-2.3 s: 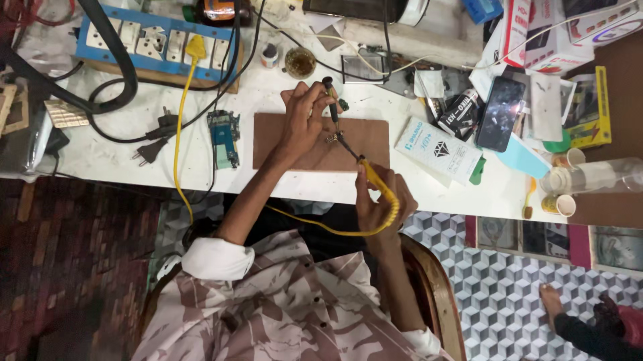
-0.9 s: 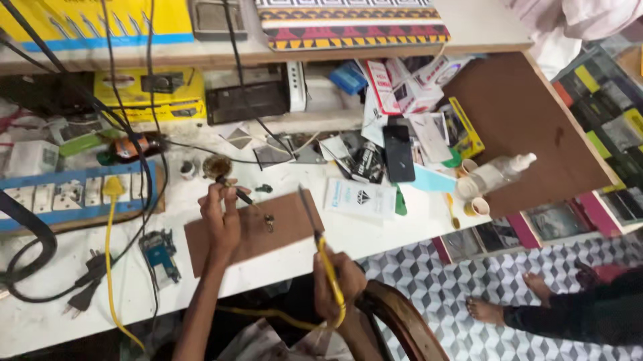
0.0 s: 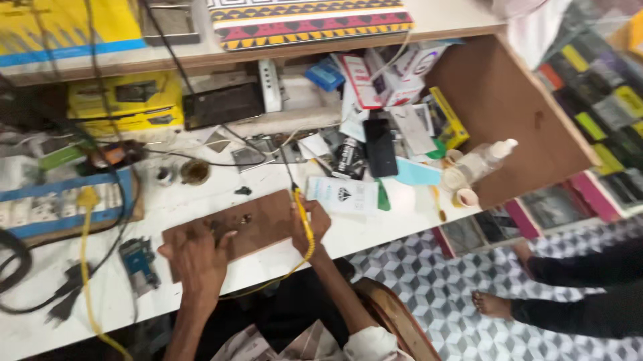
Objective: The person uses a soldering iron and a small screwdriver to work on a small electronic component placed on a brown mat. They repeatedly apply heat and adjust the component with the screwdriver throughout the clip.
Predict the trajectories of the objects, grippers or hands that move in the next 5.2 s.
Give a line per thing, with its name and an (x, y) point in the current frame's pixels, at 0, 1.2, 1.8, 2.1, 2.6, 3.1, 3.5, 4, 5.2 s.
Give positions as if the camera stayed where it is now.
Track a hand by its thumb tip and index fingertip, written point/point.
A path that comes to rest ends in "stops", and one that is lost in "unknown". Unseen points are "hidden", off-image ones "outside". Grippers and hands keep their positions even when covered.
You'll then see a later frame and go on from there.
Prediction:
yellow soldering iron: (298, 198) (299, 200) (298, 209) (322, 226) (269, 187) (239, 179) (233, 190) (236, 180) (235, 181)
small black and green screwdriver: (214, 230) (206, 213) (221, 210) (227, 207) (223, 211) (201, 212) (203, 220) (214, 213) (232, 231)
left hand: (233, 236)/(201, 230) (216, 212)/(217, 215) (209, 199)/(217, 198) (221, 201)/(226, 204) (220, 204)/(220, 206) (202, 210)/(196, 206) (203, 215)/(200, 198) (212, 209)/(218, 202) (236, 234)/(230, 234)
right hand: (296, 205)/(301, 206) (295, 208)/(303, 208) (298, 228)/(307, 209) (333, 252)/(333, 230) (287, 196)/(281, 186) (247, 183)/(243, 180) (239, 192)/(232, 186) (243, 181)/(238, 176) (242, 181)/(238, 177)

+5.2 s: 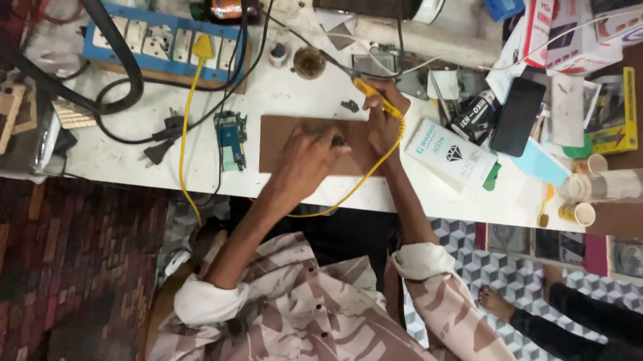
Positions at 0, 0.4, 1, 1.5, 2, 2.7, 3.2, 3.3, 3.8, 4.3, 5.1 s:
yellow soldering iron: (363, 86) (365, 85) (370, 84) (458, 193) (432, 146) (418, 161) (419, 152) (420, 150) (416, 151) stops
small black and green screwdriver: (340, 143) (334, 142) (298, 128) (341, 125) (332, 126) (319, 118) (328, 115) (330, 113) (331, 117) stops
left hand: (343, 150)/(335, 145) (330, 149)/(334, 138) (290, 121)/(292, 123) (342, 117)/(343, 115) (326, 114)/(332, 114) (305, 105)/(315, 102) (319, 108)/(327, 109) (319, 107)/(327, 109) (325, 108)/(331, 110) (327, 108)/(332, 111) (333, 111)/(336, 114)
right hand: (371, 91)/(366, 82) (370, 89)/(366, 83) (381, 91)/(372, 79) (472, 223)/(465, 188) (475, 150)/(441, 147) (464, 164)/(430, 162) (470, 151)/(434, 155) (472, 150)/(435, 152) (466, 151)/(430, 150) (466, 155)/(427, 153) (459, 156)/(425, 151)

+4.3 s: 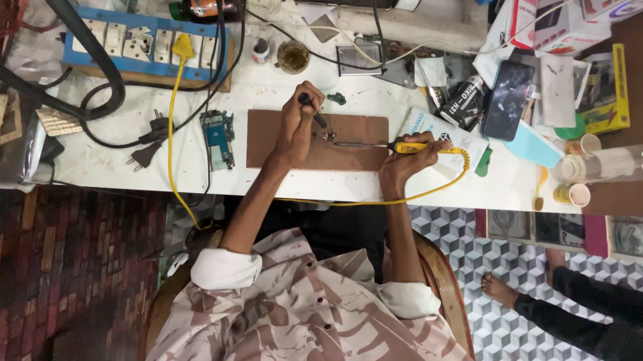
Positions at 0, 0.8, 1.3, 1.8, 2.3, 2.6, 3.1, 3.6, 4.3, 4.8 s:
yellow soldering iron: (403, 147) (399, 147) (399, 148) (394, 144) (366, 156) (376, 158) (420, 140) (385, 124) (370, 125) (377, 130)
small black and green screwdriver: (314, 113) (317, 117) (317, 117) (313, 114) (308, 128) (314, 129) (310, 106) (313, 106) (295, 87) (299, 107)
left hand: (307, 106)/(315, 110) (313, 110)/(318, 112) (310, 110)/(318, 113) (305, 104)/(314, 110) (303, 104)/(311, 112) (301, 111)/(315, 116) (305, 101)/(307, 100) (303, 97)/(313, 98) (273, 74)/(289, 71) (277, 91)/(287, 83)
right hand: (450, 148)/(413, 147) (443, 149)/(411, 146) (439, 150)/(413, 146) (433, 142)/(402, 144) (385, 146)/(371, 150) (399, 144)/(386, 152) (453, 154)/(420, 143) (409, 140)/(394, 120) (381, 133)/(375, 120) (399, 133)/(389, 125)

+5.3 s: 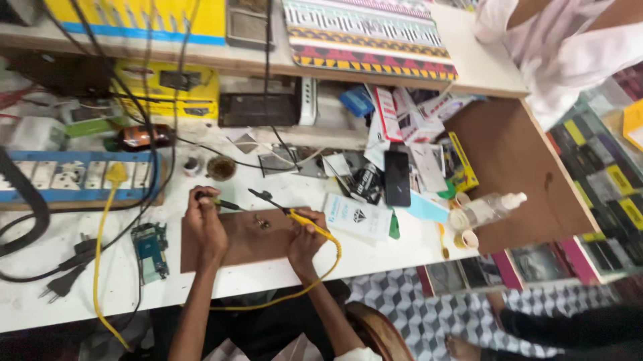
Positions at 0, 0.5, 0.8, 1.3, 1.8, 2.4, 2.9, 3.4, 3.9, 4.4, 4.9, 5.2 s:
yellow soldering iron: (296, 217) (288, 189) (284, 197) (261, 198) (290, 186) (332, 221) (349, 225) (353, 226) (348, 230) (343, 231) stops
small black and green screwdriver: (220, 203) (209, 202) (215, 212) (208, 217) (231, 211) (246, 213) (241, 216) (239, 212) stops
left hand: (204, 200)/(215, 198) (195, 207)/(202, 205) (208, 215)/(211, 211) (196, 214)/(204, 212) (214, 216)/(222, 207) (238, 202)/(241, 205) (227, 203)/(239, 209) stops
right hand: (310, 227)/(301, 218) (299, 196)/(292, 189) (291, 199)/(287, 196) (268, 205)/(266, 210) (301, 192)/(294, 182) (352, 235)/(340, 218) (375, 232)/(354, 221) (380, 234)/(359, 224) (374, 237)/(354, 228) stops

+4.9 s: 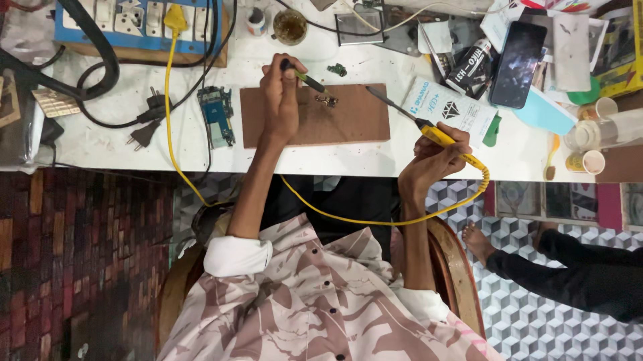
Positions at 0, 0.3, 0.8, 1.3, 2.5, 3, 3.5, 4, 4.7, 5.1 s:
yellow soldering iron: (430, 131) (429, 132) (423, 130) (413, 130) (383, 108) (379, 108) (377, 102) (360, 84) stops
small electronic component: (328, 100) (328, 100) (324, 101) (318, 102) (311, 101) stops
left hand: (290, 65)/(302, 73) (294, 67)/(302, 72) (302, 73)/(309, 77) (303, 76)/(311, 78) (304, 82)/(300, 60) (303, 81)/(306, 70) (303, 81)/(306, 70) (308, 80)/(312, 78) (305, 86)/(308, 89) (296, 86)/(299, 63)
right hand: (468, 151)/(439, 131) (470, 147)/(440, 131) (462, 144)/(434, 130) (452, 139)/(423, 129) (418, 89)/(388, 105) (414, 92)/(385, 106) (401, 77)/(379, 101) (362, 55)/(358, 80) stops

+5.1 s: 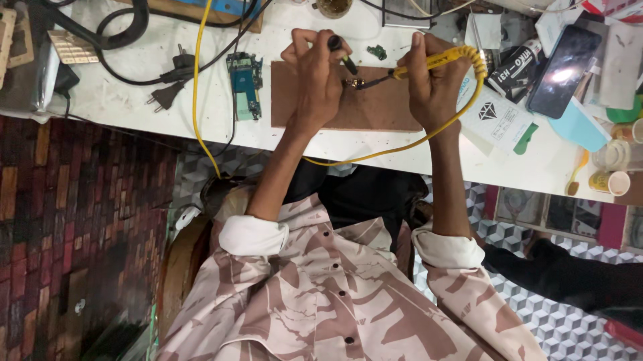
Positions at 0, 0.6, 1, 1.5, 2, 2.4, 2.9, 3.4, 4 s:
left hand: (332, 63)/(341, 37) (337, 62)/(346, 50) (338, 63)/(350, 43) (338, 55)/(346, 40) (344, 58)/(348, 49) (348, 68)/(348, 58) (345, 67)/(343, 55) (339, 62)/(343, 52) (341, 60)/(344, 53)
right hand: (416, 36)/(405, 64) (412, 35)/(402, 64) (415, 34)/(404, 62) (414, 37)/(404, 65) (414, 35)/(403, 65) (394, 48)/(405, 67) (392, 64)/(406, 62) (392, 91)/(399, 84) (393, 79)/(401, 72)

